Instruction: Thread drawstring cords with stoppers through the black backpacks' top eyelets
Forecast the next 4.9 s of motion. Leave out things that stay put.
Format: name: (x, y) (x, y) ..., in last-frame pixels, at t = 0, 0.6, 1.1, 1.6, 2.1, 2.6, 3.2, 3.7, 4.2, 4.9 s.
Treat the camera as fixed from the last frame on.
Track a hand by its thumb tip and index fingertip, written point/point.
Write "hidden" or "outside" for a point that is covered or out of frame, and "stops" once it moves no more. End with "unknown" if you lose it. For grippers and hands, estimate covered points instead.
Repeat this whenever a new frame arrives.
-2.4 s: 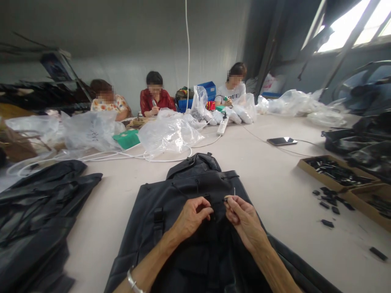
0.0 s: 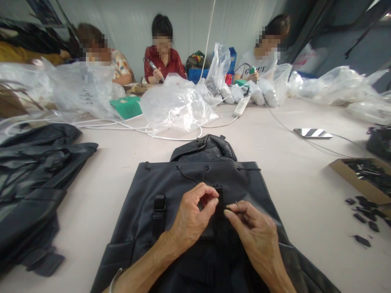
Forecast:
thin metal needle tool: (237, 205) (219, 217) (226, 194) (220, 193) hidden hidden (207, 199) (214, 190) (200, 207) (201, 212)
black drawstring cord with stopper: (203, 181) (200, 190) (197, 189) (199, 191) (202, 190) (203, 191) (204, 193) (203, 192) (201, 190) (200, 190)
small black cord end clip: (225, 209) (211, 224) (198, 201) (199, 201) (198, 204) (198, 206) (198, 209) (196, 209) stops
left hand: (216, 201)/(218, 201) (214, 232)/(217, 226) (199, 202)/(202, 202) (196, 203)/(198, 202) (197, 208)/(201, 203) (198, 211)/(202, 200) (198, 215)/(206, 204) (197, 212)/(200, 207) (195, 213)/(198, 209) (195, 215)/(201, 210)
right hand: (226, 210)/(228, 214) (213, 222)/(216, 232) (215, 201)/(212, 197) (206, 199)/(205, 197) (203, 203)/(200, 207) (205, 205)/(202, 211) (204, 208)/(204, 214) (216, 194)/(209, 195) (211, 209)/(200, 209) (208, 213)/(194, 210)

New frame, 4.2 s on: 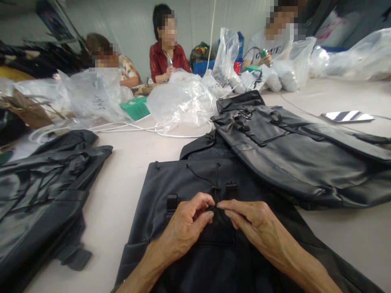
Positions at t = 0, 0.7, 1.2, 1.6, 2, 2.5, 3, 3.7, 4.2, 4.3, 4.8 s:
thin metal needle tool: (218, 207) (219, 212) (219, 212) (218, 213) (219, 213) (218, 212) (219, 213) stops
right hand: (230, 209)/(218, 209) (227, 214)/(212, 210) (227, 213)/(211, 209) (227, 214)/(215, 218) (226, 213)/(219, 217) (224, 214)/(215, 215) (226, 215)/(212, 213) (227, 217)/(212, 214) stops

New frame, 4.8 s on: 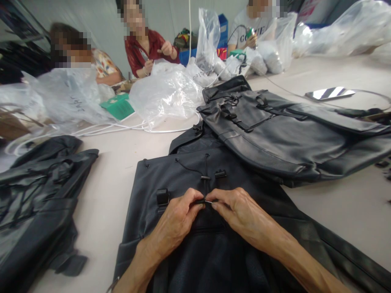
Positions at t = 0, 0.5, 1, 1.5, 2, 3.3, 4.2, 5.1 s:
thin metal needle tool: (209, 203) (207, 206) (207, 212) (202, 198) (202, 204) (200, 199) (203, 200) (197, 210)
black drawstring cord with stopper: (205, 177) (205, 178) (205, 178) (202, 176) (198, 175) (195, 171) (200, 175) (200, 179)
small black cord end clip: (201, 201) (200, 203) (200, 209) (196, 196) (197, 200) (190, 197) (194, 195) hidden
left hand: (201, 204)/(204, 201) (202, 205)/(204, 205) (206, 211)/(204, 212) (193, 192)/(201, 187) (196, 196)/(204, 199) (198, 198)/(206, 200) (191, 194)/(196, 190) (200, 209)/(196, 210)
right hand: (214, 203)/(204, 203) (217, 208)/(209, 212) (218, 215)/(207, 214) (205, 198)/(203, 191) (206, 203)/(199, 192) (204, 198)/(201, 181) (199, 209)/(201, 199) (210, 212)/(200, 212)

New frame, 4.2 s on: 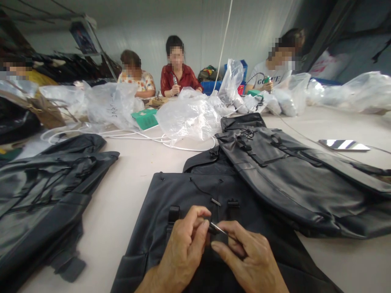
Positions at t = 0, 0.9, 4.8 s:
black backpack: (213, 248) (213, 248) outside
thin metal needle tool: (219, 230) (208, 239) (166, 170)
black drawstring cord with stopper: (216, 202) (216, 206) outside
left hand: (207, 220)/(210, 217) (216, 239)/(211, 239) outside
right hand: (214, 238)/(216, 228) (221, 244)/(211, 242) (139, 175)/(146, 181)

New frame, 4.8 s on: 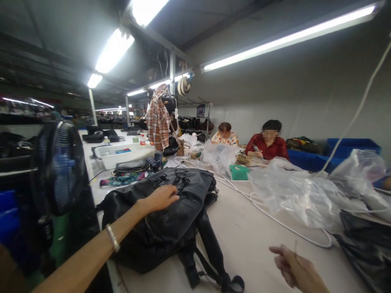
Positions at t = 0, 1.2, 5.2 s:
right hand: (269, 235)/(263, 241) (211, 190)/(213, 194) unknown

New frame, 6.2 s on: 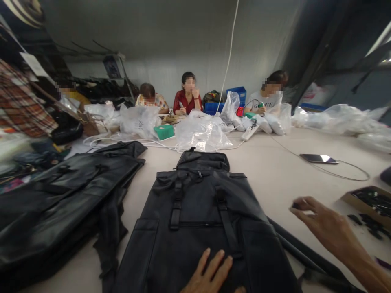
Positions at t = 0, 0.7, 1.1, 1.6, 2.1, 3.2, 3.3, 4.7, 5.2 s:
black backpack: (200, 228) (197, 204) stops
thin metal needle tool: hidden (220, 176) (215, 174) (220, 176) (219, 174) (203, 186) (203, 188) (203, 191) (194, 193)
black drawstring cord with stopper: (200, 174) (201, 175) (202, 178) (208, 184) (209, 185) (204, 185) (204, 185) (202, 183) (199, 191)
small black cord end clip: (294, 206) (213, 183) (211, 181) (212, 182) hidden hidden hidden hidden hidden
left hand: outside/(242, 286) (192, 180)/(193, 177) (197, 184)/(198, 183) (204, 198)/(207, 200) (205, 189)/(203, 189) (204, 198)/(194, 205) (205, 200)/(195, 206) (205, 200)/(194, 215) (197, 216)/(188, 224)
right hand: (275, 206)/(280, 203) (213, 180)/(213, 183) (211, 178)/(211, 182) (213, 177)/(213, 181) (215, 179)/(215, 182) (206, 187)/(203, 183) (207, 187)/(202, 182) (201, 182)/(201, 182) (198, 189)/(198, 189)

